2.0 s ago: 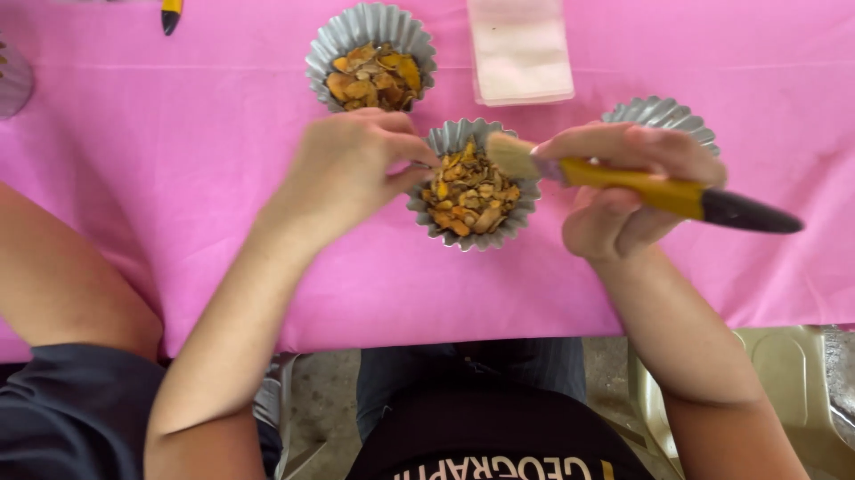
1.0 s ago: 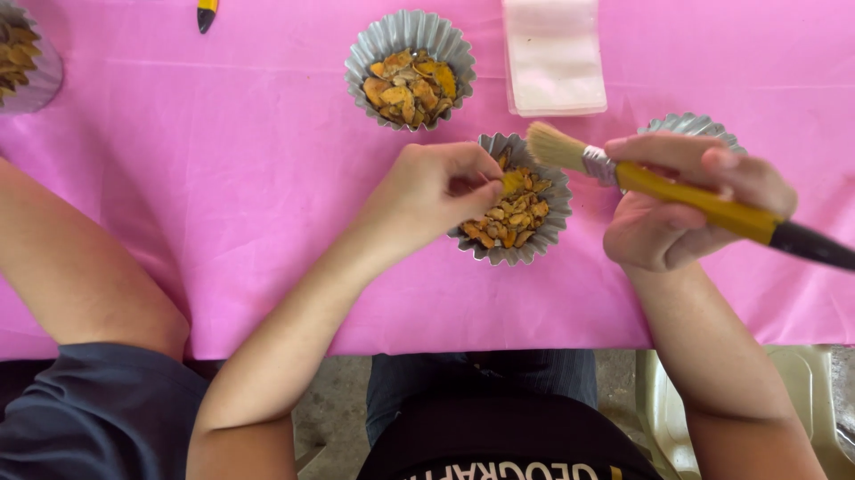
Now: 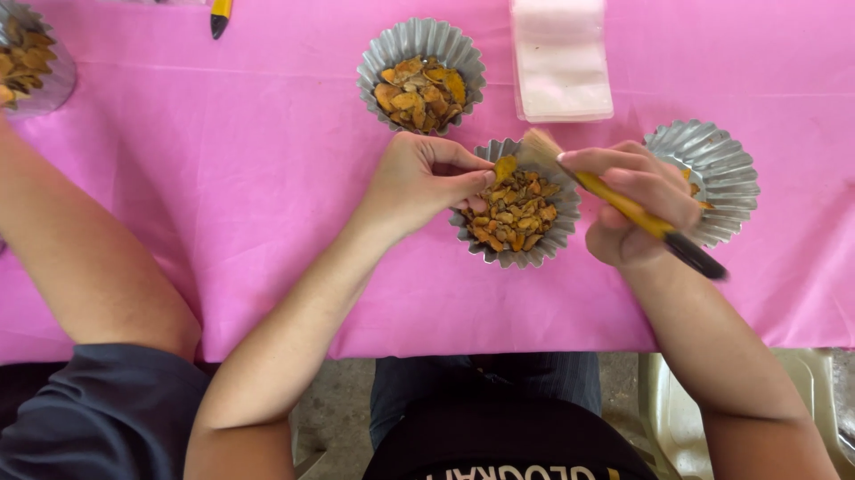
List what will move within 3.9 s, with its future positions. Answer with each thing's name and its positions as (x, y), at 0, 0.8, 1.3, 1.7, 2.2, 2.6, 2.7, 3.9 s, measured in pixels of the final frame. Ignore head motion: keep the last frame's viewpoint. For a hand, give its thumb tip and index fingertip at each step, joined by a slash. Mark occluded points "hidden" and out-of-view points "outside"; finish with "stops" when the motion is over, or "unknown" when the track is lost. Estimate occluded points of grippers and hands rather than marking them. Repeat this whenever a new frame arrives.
yellow-handled paintbrush with black tip: (625, 207) (656, 206) (586, 219) (599, 191) (603, 242) (581, 207) (610, 170) (652, 166)
long yellow dried turmeric slice: (505, 168) (497, 163) (490, 138) (495, 147) (496, 141) (498, 137) (498, 135) hidden
left hand: (489, 182)/(494, 169) (489, 165)/(499, 152) (488, 147)/(490, 119) (481, 150)/(482, 146) (485, 149)/(483, 148) (487, 146)/(489, 145) (482, 139)/(478, 135) (521, 212)/(494, 229)
right hand: (606, 220)/(608, 175) (651, 213)/(648, 186) (584, 240)/(568, 210) (588, 200)/(579, 179) (573, 248)/(583, 228) (571, 218)/(572, 191) (615, 190)/(610, 163) (633, 180)/(594, 166)

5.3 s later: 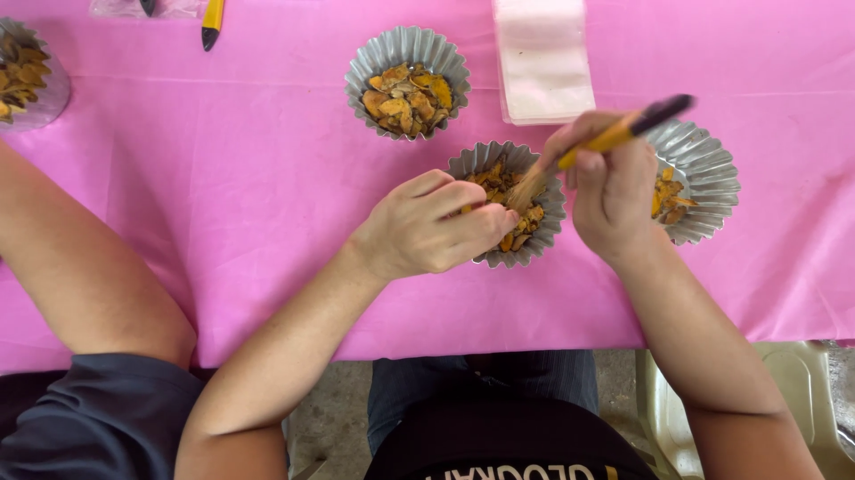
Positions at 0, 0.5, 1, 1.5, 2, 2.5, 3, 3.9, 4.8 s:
yellow-handled paintbrush with black tip: (598, 143) (581, 213) (616, 201) (562, 201) (592, 173) (531, 268) (521, 372) (659, 182) (659, 172)
long yellow dried turmeric slice: hidden (489, 153) (486, 156) (489, 160) (492, 164) (506, 154) (674, 193) hidden hidden
left hand: (500, 202)/(491, 220) (478, 157)/(478, 151) (472, 152)/(466, 143) (486, 171)/(483, 163) (478, 161)/(472, 153) (491, 154)/(492, 146) (667, 188)/(673, 190) (499, 192)/(510, 188) (460, 174)/(465, 186)
right hand: (585, 150)/(564, 143) (560, 216)/(553, 199) (586, 206)/(569, 177) (540, 215)/(528, 189) (573, 184)/(552, 168) (516, 286)/(493, 250) (503, 348)/(491, 342) (652, 190)/(638, 156) (653, 181)/(638, 150)

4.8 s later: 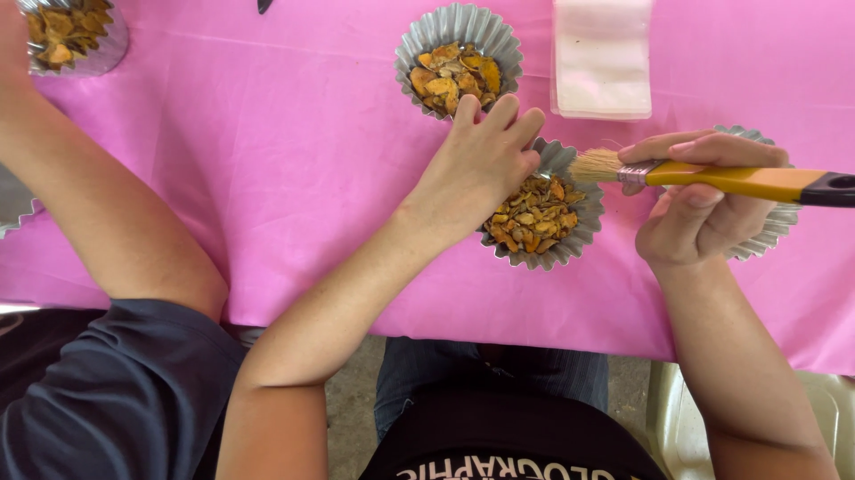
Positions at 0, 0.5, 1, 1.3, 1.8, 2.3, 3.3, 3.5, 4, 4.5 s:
yellow-handled paintbrush with black tip: (719, 179) (717, 201) (601, 236) (613, 223) (633, 168) (707, 147) (635, 147) (655, 194) (746, 140) (726, 132)
small dried turmeric slice: hidden (533, 180) (534, 176) (535, 174) (535, 170) (529, 166) (526, 159) (532, 153) (546, 138) (557, 164)
left hand: (499, 161)/(503, 175) (516, 186)/(528, 182) (518, 178)/(522, 175) (524, 181)/(521, 172) (519, 179)/(514, 175) (518, 177)/(520, 168) (514, 167)/(515, 155) (519, 176)/(520, 161) (522, 159)/(540, 146) (530, 162)/(538, 177)
right hand: (711, 187)/(698, 153) (692, 207)/(691, 182) (570, 224)/(572, 217) (598, 226)/(575, 194) (583, 185)/(581, 185) (683, 152)/(663, 124) (627, 156)/(608, 138) (645, 202)/(609, 170) (715, 134)/(713, 122) (706, 136)/(685, 110)

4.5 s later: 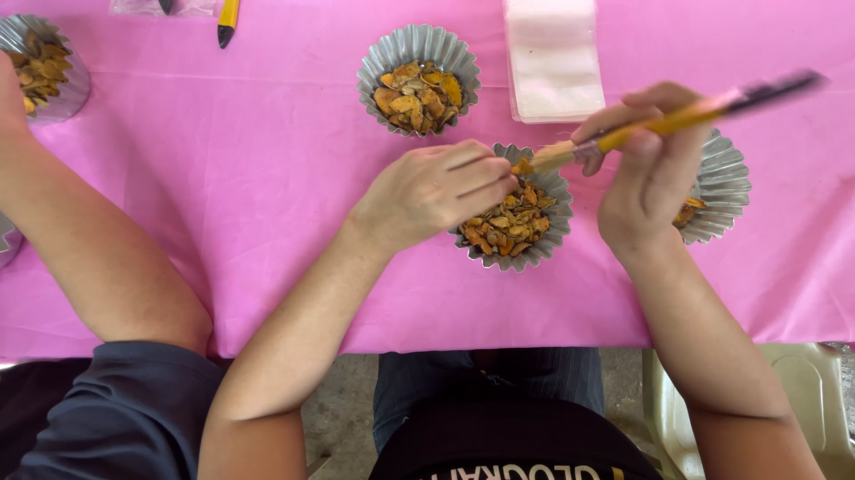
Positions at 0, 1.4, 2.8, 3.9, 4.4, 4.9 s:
yellow-handled paintbrush with black tip: (668, 123) (587, 145) (598, 160) (665, 179) (604, 172) (465, 322)
small dried turmeric slice: (521, 167) hidden (490, 140) (491, 145) (489, 145) (640, 167)
left hand: (496, 167)/(504, 181) (509, 176)/(537, 201) (481, 147)/(460, 105) (483, 152)/(460, 103) (483, 151)/(462, 103) (624, 164)/(639, 161)
right hand: (651, 128)/(630, 106) (592, 144)/(572, 125) (589, 154)/(570, 145) (657, 165)/(638, 153) (598, 174)/(588, 155) (498, 314)/(502, 291)

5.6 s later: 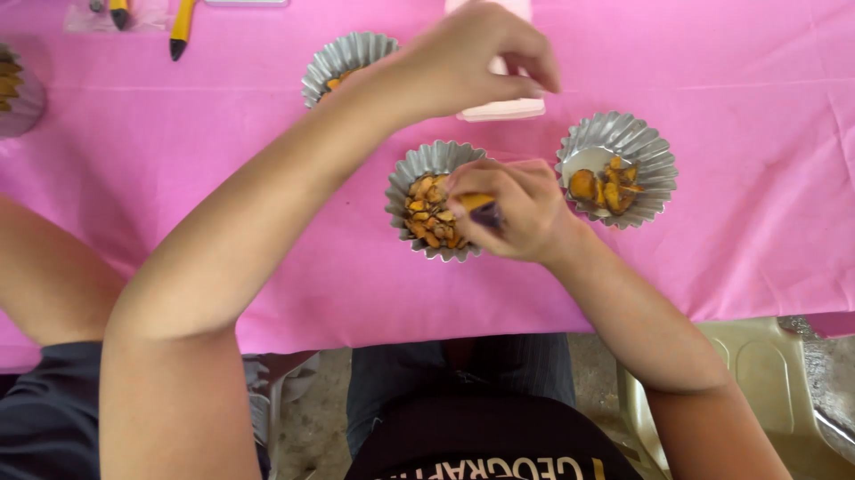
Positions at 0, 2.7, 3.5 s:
yellow-handled paintbrush with black tip: (474, 204) (535, 219) (535, 219)
left hand: (545, 94)/(551, 96) outside outside

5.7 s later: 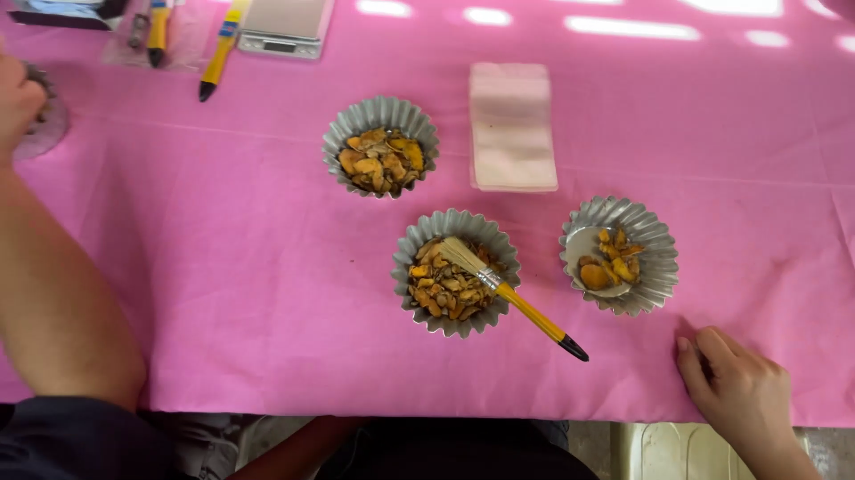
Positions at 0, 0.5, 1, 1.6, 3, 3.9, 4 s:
yellow-handled paintbrush with black tip: (514, 299) (514, 299) (514, 299) (596, 234) (670, 254) (552, 299) (568, 284)
right hand: (684, 338)/(704, 370) (721, 331)/(711, 342) (561, 375)/(544, 305) (658, 238)/(620, 224) (719, 263)/(696, 273) (573, 355)/(558, 315) (577, 336)/(562, 306)

